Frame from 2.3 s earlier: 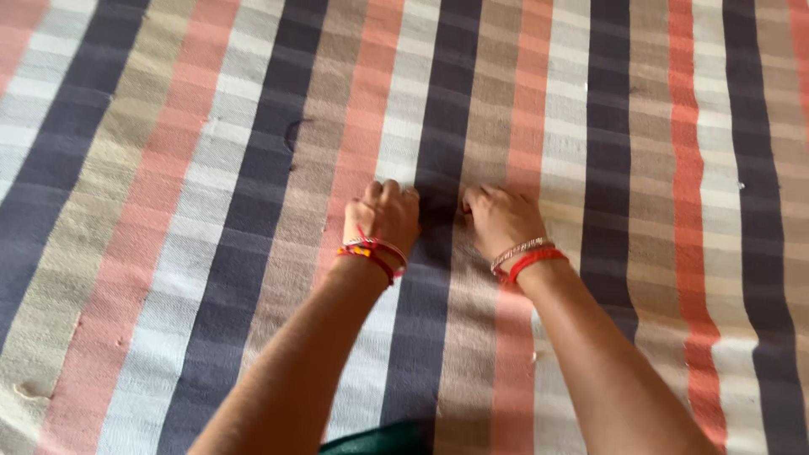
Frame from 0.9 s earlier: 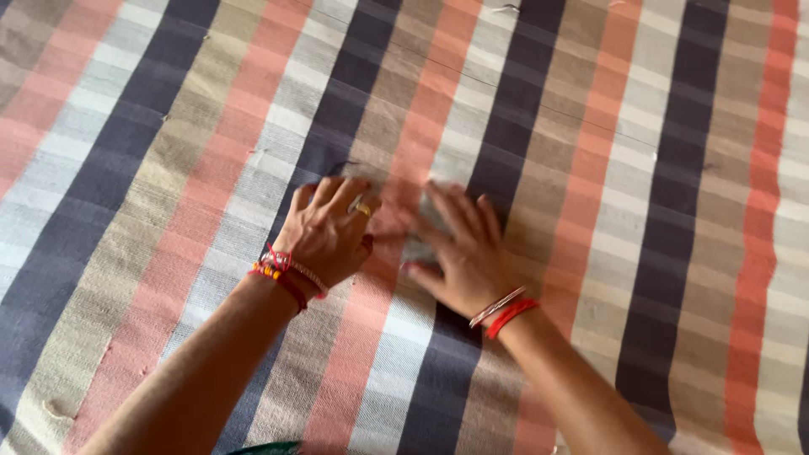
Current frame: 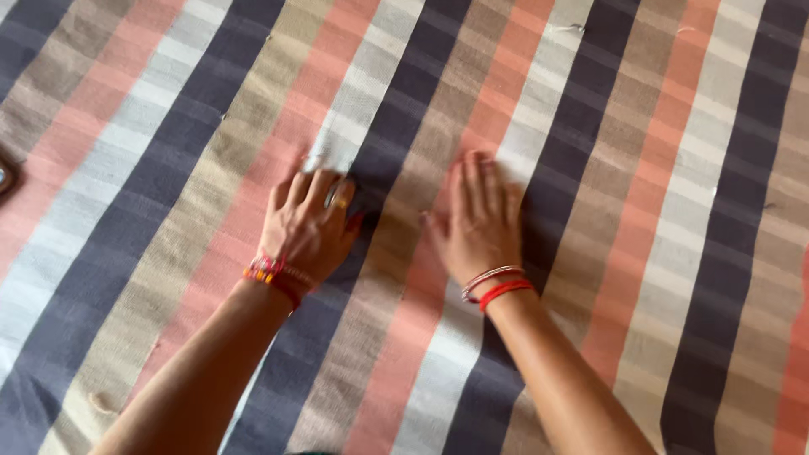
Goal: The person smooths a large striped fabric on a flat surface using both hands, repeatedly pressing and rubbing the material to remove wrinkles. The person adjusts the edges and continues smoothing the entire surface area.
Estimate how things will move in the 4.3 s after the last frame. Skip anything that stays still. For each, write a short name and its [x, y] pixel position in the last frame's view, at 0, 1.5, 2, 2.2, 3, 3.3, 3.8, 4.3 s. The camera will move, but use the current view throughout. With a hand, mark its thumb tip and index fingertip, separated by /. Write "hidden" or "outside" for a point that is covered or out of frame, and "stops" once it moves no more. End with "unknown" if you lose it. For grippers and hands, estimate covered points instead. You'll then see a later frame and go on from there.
large striped fabric sheet: [468, 209] [484, 189] [459, 185] [450, 183] [435, 177] [458, 185] [477, 201] [465, 194]
left hand: [360, 219]/[347, 182] [376, 196]/[361, 142] [330, 182]/[326, 126] [336, 189]/[333, 133] [325, 174]/[332, 128] [292, 171]/[310, 129] [318, 169]/[313, 115] [304, 181]/[312, 126]
right hand: [427, 215]/[464, 159] [420, 196]/[452, 142] [376, 165]/[418, 125] [350, 166]/[385, 123] [359, 181]/[401, 132] [334, 203]/[357, 155] [362, 176]/[393, 129] [388, 162]/[415, 117]

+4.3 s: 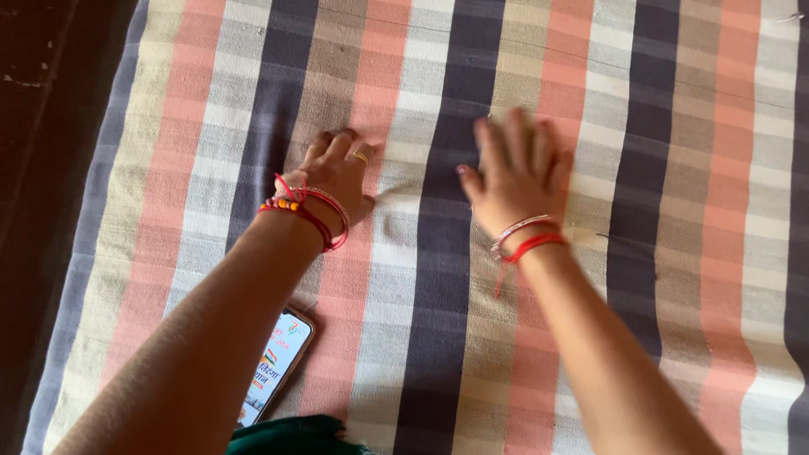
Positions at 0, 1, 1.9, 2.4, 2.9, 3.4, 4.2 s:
large striped fabric sheet: [544, 196] [605, 216] [663, 230] [676, 234] [682, 226] [676, 226] [600, 206]
left hand: [374, 201]/[373, 143] [392, 196]/[352, 145] [429, 160]/[401, 125] [442, 175]/[455, 130] [438, 160]/[454, 122] [433, 143]/[443, 103] [337, 216]/[329, 169]
right hand: [458, 172]/[481, 122] [445, 230]/[466, 167] [431, 214]/[478, 157] [464, 205]/[494, 154] [496, 180]/[564, 127] [495, 159]/[554, 107] [486, 225]/[495, 184]

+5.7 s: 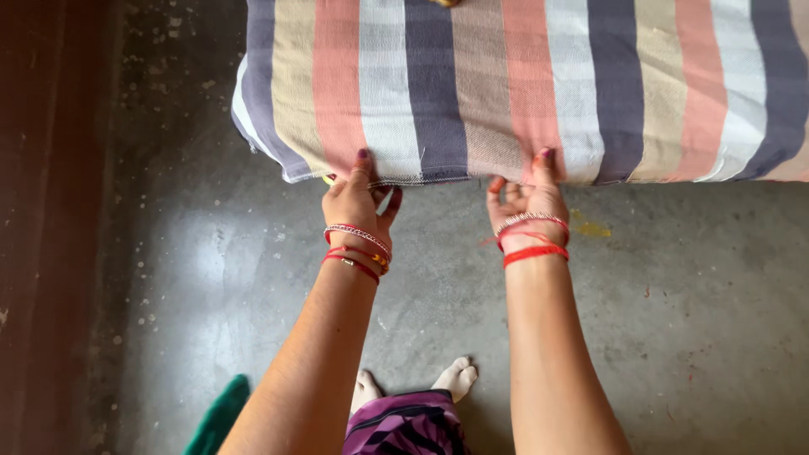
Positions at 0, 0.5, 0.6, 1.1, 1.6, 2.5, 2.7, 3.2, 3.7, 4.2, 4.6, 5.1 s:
large striped fabric sheet: [531, 82] [492, 80] [491, 84] [506, 86] [476, 103] [495, 124] [492, 121] [490, 123] [502, 126] [521, 125] [515, 131] [522, 135]
left hand: [362, 155]/[368, 160] [363, 170]/[366, 173] [365, 173]/[370, 181] [363, 174]/[368, 184] [421, 182]/[420, 197] [461, 216]/[460, 224] [459, 203]/[458, 219] [524, 212]/[526, 219] [548, 210]/[541, 212] [526, 217]/[519, 227] [537, 225]/[523, 225] [505, 206]/[499, 212]
right hand: [552, 147]/[539, 150] [482, 174]/[485, 171] [482, 178]/[487, 171] [573, 167]/[557, 167] [528, 193]/[531, 193] [635, 207]/[629, 203] [614, 210]/[619, 210] [652, 215]/[628, 208] [630, 218]/[632, 220] [669, 224]/[668, 225] [620, 241]/[626, 236] [623, 224]/[622, 226]

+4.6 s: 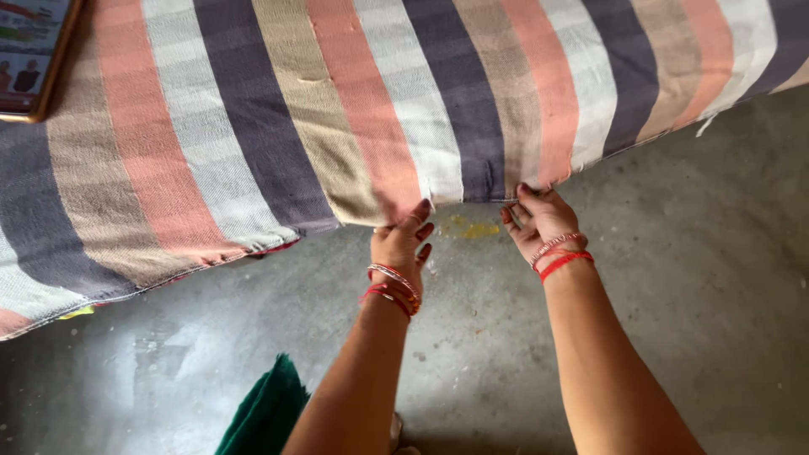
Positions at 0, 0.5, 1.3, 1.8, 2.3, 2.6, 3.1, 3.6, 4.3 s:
large striped fabric sheet: [386, 107] [399, 109] [456, 111] [456, 100] [447, 107] [442, 100] [440, 96] [443, 93] [449, 94]
left hand: [425, 203]/[416, 205] [400, 190]/[399, 196] [421, 224]/[418, 222] [393, 241]/[396, 232] [431, 218]/[427, 221] [419, 224]/[416, 238] [464, 185]/[455, 187] [459, 177]/[450, 178] [512, 175]/[497, 190]
right hand: [521, 187]/[527, 179] [524, 167]/[525, 169] [586, 183]/[573, 177] [541, 205]/[544, 199] [560, 205]/[563, 198] [546, 204]/[548, 198] [564, 198]/[569, 197] [592, 174]/[591, 173] [595, 179]/[593, 175]

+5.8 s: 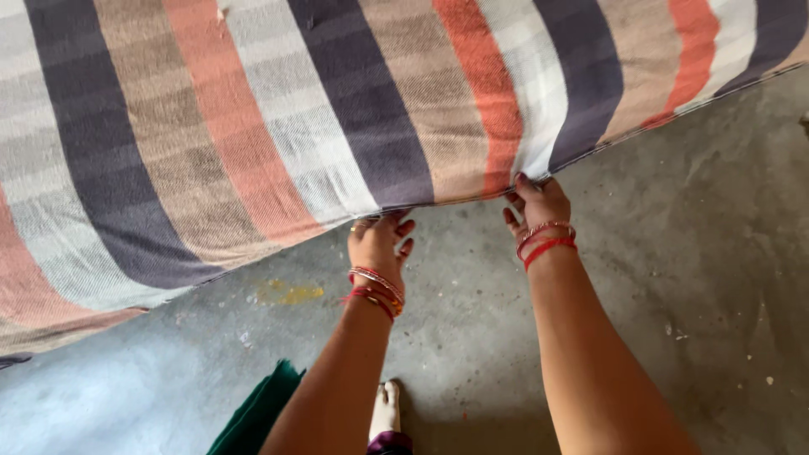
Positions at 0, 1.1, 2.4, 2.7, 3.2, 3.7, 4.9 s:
large striped fabric sheet: [348, 107] [368, 119] [406, 103] [406, 94] [404, 98] [380, 125] [400, 104]
left hand: [391, 216]/[391, 208] [431, 214]/[428, 209] [469, 192]/[465, 200] [486, 188]/[480, 182] [569, 186]/[573, 152] [567, 168]/[567, 143] [569, 178]/[574, 148]
right hand: [519, 177]/[524, 172] [550, 175]/[558, 168] [580, 171]/[581, 164] [602, 155]/[607, 152] [580, 168]/[589, 162] [609, 158]/[664, 116] [592, 141]/[590, 136]

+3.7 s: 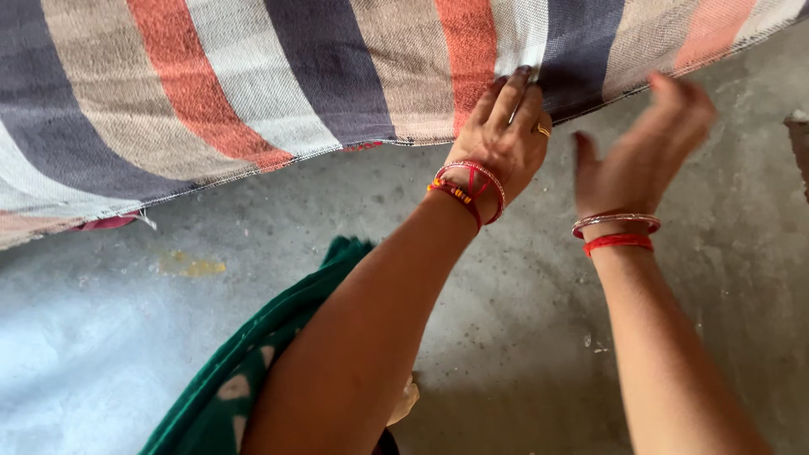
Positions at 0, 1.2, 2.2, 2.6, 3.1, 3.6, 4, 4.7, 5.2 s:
large striped fabric sheet: [316, 73] [336, 47] outside outside outside outside outside outside outside
left hand: [531, 141]/[534, 111] [529, 153]/[538, 117] [543, 143]/[535, 139] [540, 151]/[537, 147] [631, 98]/[656, 47] [594, 120]/[592, 104] [682, 35]/[701, 0] [645, 76]/[642, 77] [711, 17]/outside
right hand: [576, 132]/[643, 85] [561, 110]/[559, 105] [615, 102]/[616, 97] [587, 134]/[586, 130] [679, 60]/[679, 50] [662, 79]/[659, 71] [732, 33]/outside [730, 64]/[746, 53] [787, 14]/outside

